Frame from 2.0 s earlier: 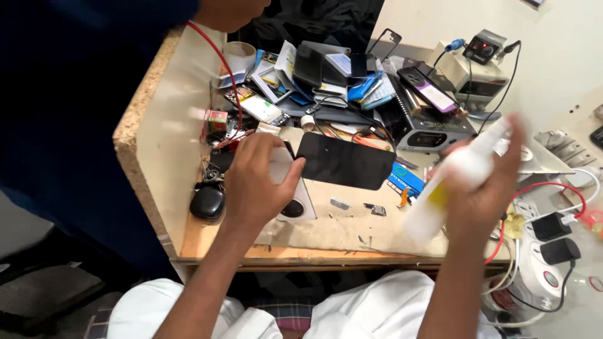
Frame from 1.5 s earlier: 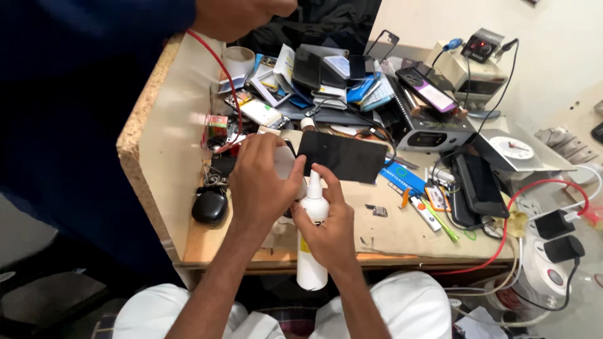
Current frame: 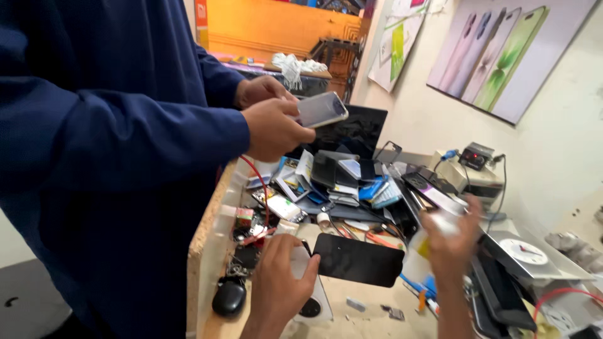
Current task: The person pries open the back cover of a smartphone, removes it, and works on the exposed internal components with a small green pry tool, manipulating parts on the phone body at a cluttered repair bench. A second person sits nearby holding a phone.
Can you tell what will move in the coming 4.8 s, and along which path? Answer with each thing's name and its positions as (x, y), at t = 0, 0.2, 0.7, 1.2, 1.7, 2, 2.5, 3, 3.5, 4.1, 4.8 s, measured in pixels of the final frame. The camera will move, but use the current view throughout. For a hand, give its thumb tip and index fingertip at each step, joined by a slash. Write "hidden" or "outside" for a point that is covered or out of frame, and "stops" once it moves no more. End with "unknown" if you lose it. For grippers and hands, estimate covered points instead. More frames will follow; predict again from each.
smartphone body: (307, 275) (311, 276) (313, 276) (319, 284) (322, 294) (317, 287) (324, 283) (323, 293) (300, 282) (308, 288) (300, 284)
white phone back cover with grey inside: (302, 278) (304, 275) (306, 274) (313, 283) (314, 289) (309, 287) (317, 282) (316, 293) (296, 287) (301, 295) (295, 291)
white spray bottle with yellow label: (437, 234) (376, 220) (360, 237) stops
thin black pry sheet: (358, 261) (354, 268) (368, 276) (375, 300) (375, 315) (368, 318) outside outside outside outside outside
left hand: (315, 257)/(298, 246) (318, 263)/(301, 251) (321, 265)/(304, 249) (331, 279)/(318, 259) (327, 266)/(317, 258) (318, 260)/(308, 253) (333, 269)/(317, 258) (332, 265)/(317, 255) (301, 248)/(286, 241) (295, 267)/(287, 259) (281, 256)/(274, 253)
right hand: (425, 218)/(465, 195) (365, 214)/(383, 187) (381, 204)/(389, 183) (338, 287)/(340, 276) (333, 290)/(344, 285) (328, 286)/(335, 281) (339, 315)/(340, 305) (341, 334)/(342, 326) outside outside/(344, 334) outside/(341, 334)

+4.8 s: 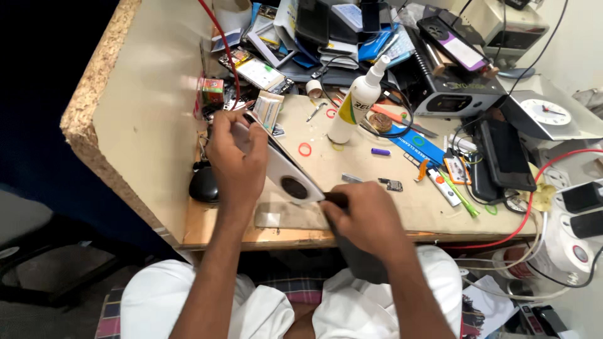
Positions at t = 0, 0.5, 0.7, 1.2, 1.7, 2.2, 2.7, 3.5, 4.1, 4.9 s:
smartphone body: (282, 155) (317, 179) (314, 180) (311, 181) (310, 182) (302, 170) (301, 149) (305, 152) (306, 155) (311, 155)
white phone back cover with grey inside: (277, 164) (316, 185) (313, 184) (310, 184) (308, 185) (302, 171) (301, 149) (305, 152) (306, 155) (311, 155)
thin black pry sheet: (356, 247) (408, 231) (399, 234) (391, 244) (380, 250) (397, 231) (369, 244) (396, 172) (404, 172) (414, 163)
left hand: (255, 126)/(247, 123) (315, 176)/(298, 161) (321, 204)/(307, 161) (319, 208)/(304, 163) (318, 212)/(302, 163) (318, 205)/(292, 146) (327, 166)/(278, 137) (306, 163)/(282, 151) (307, 165)/(283, 151) (314, 170)/(286, 151)
right hand: (324, 206)/(329, 200) (366, 196)/(370, 192) (362, 198)/(363, 192) (357, 214)/(355, 208) (349, 219)/(348, 209) (352, 198)/(358, 182) (318, 199)/(318, 168) (375, 134)/(383, 121) (371, 138)/(370, 120) (361, 131)/(360, 120)

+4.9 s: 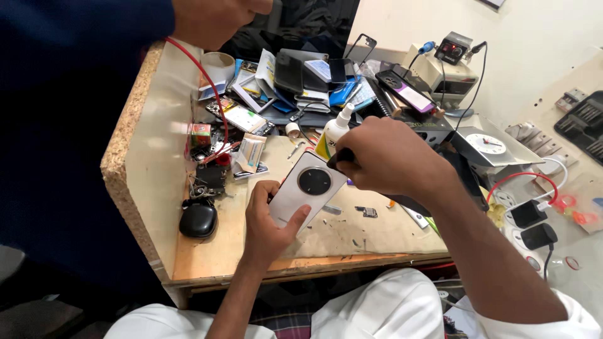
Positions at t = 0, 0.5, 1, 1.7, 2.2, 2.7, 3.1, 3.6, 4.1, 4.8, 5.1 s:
smartphone body: (303, 194) (304, 196) (308, 195) (294, 194) (289, 196) (287, 196) (289, 197) (287, 196) (268, 190) (288, 173) (283, 163)
white phone back cover with grey inside: (303, 194) (304, 196) (308, 195) (293, 194) (287, 197) (285, 198) (287, 199) (285, 198) (264, 192) (285, 172) (280, 163)
thin black pry sheet: (394, 195) (396, 193) (402, 199) (363, 239) (342, 256) (336, 259) (326, 270) (309, 281) (338, 263) (357, 235) (355, 228)
left hand: (307, 207)/(281, 192) (308, 208)/(281, 193) (313, 211)/(283, 193) (305, 205)/(276, 187) (302, 206)/(276, 187) (300, 206)/(277, 187) (300, 206)/(274, 185) (296, 206)/(273, 184) (303, 192)/(249, 145) (301, 148)/(259, 118) (293, 137)/(260, 125)
right hand: (347, 171)/(344, 162) (347, 166)/(342, 159) (366, 181)/(364, 176) (330, 198)/(331, 190) (316, 213)/(317, 204) (311, 218)/(312, 213) (304, 230)/(306, 225) (291, 236)/(298, 232) (307, 221)/(305, 221) (317, 211)/(321, 203) (310, 205)/(313, 194)

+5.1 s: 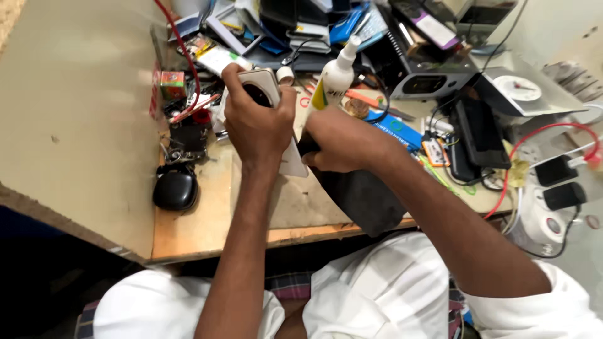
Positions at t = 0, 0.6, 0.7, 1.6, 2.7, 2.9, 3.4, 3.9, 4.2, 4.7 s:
smartphone body: (273, 115) (271, 129) (270, 130) (263, 153) (276, 159) (286, 162) (298, 163) (297, 165) (300, 163) (309, 161)
white phone back cover with grey inside: (269, 115) (268, 133) (268, 135) (262, 157) (275, 165) (286, 168) (301, 170) (295, 172) (298, 171) (306, 168)
white spray bottle with yellow label: (333, 83) (345, 68) (400, 32) (309, 208) outside (301, 59) (317, 102) stops
thin black pry sheet: (356, 188) (345, 138) (352, 154) (344, 119) (365, 136) (357, 147) (372, 163) (376, 184) (341, 172) (379, 203)
left hand: (283, 82)/(242, 68) (273, 78)/(223, 80) (270, 83)/(219, 85) (251, 122)/(227, 151) (266, 133)/(242, 144) (282, 137)/(250, 141) (289, 129)/(282, 105) (283, 132)/(277, 100) (288, 136)/(280, 98) (313, 130)/(292, 99)
right hand: (306, 164)/(309, 150) (330, 68)/(352, 25) (394, 40)/(423, 8) (293, 180)/(317, 140) outside (281, 58)/(291, 23) (340, 28)/outside (345, 180)/(337, 158) (335, 188)/(336, 181) (337, 183)/(345, 178)

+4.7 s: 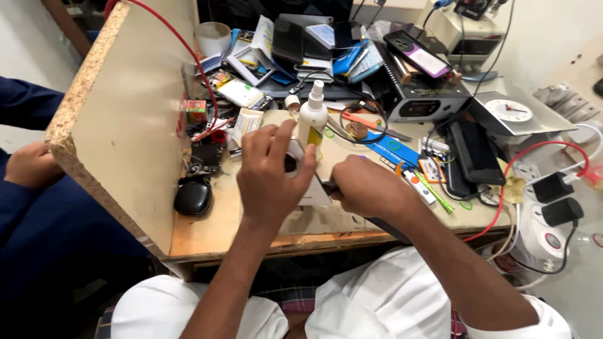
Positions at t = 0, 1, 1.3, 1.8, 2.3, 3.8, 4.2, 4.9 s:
smartphone body: (307, 174) (311, 176) (303, 173) (303, 174) (290, 174) (296, 162) (302, 162) (331, 178)
white phone back cover with grey inside: (305, 181) (309, 183) (300, 180) (301, 181) (285, 184) (275, 165) (268, 175) (277, 191)
thin black pry sheet: (377, 218) (377, 219) (331, 185) (329, 186) (337, 216) (378, 184) stops
left hand: (311, 148)/(293, 121) (308, 148)/(291, 117) (298, 147)/(278, 118) (299, 147)/(279, 120) (273, 142)/(254, 122) (282, 153)/(256, 129) (270, 165)/(269, 151) (278, 179)/(277, 161)
right hand: (337, 197)/(344, 193) (343, 206)/(346, 204) (341, 199)/(343, 194) (338, 202)/(342, 196) (321, 207)/(328, 203) (319, 162)/(295, 157) (302, 177)/(294, 160) (339, 191)/(327, 174)

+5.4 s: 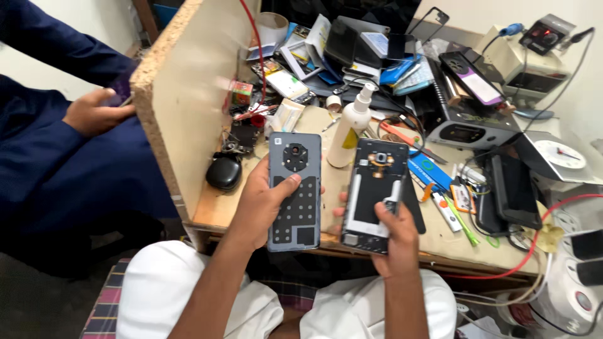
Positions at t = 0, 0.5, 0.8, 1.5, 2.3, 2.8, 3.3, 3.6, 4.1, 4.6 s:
smartphone body: (375, 196) (388, 186) (410, 182) (393, 187) (384, 183) (276, 234) (259, 246) (270, 259) (279, 261) (284, 252)
white phone back cover with grey inside: (294, 192) (290, 192) (282, 170) (326, 47) (339, 65) stops
left hand: (299, 177)/(299, 156) (286, 169)/(289, 158) (270, 141)/(272, 134) outside/(315, 5) (278, 104)/(279, 98) (257, 219)/(297, 209) (239, 232)/(282, 222) (253, 242)/(293, 234) (258, 238)/(308, 237) (275, 233)/(305, 228)
right hand: (379, 203)/(361, 186) (389, 185)/(386, 173) (410, 182)/(410, 167) (397, 191)/(401, 175) (393, 181)/(395, 168) (294, 232)/(297, 196) (319, 211)/(331, 207) (323, 207)/(330, 208) (287, 174)/(289, 172) (332, 184)/(324, 179)

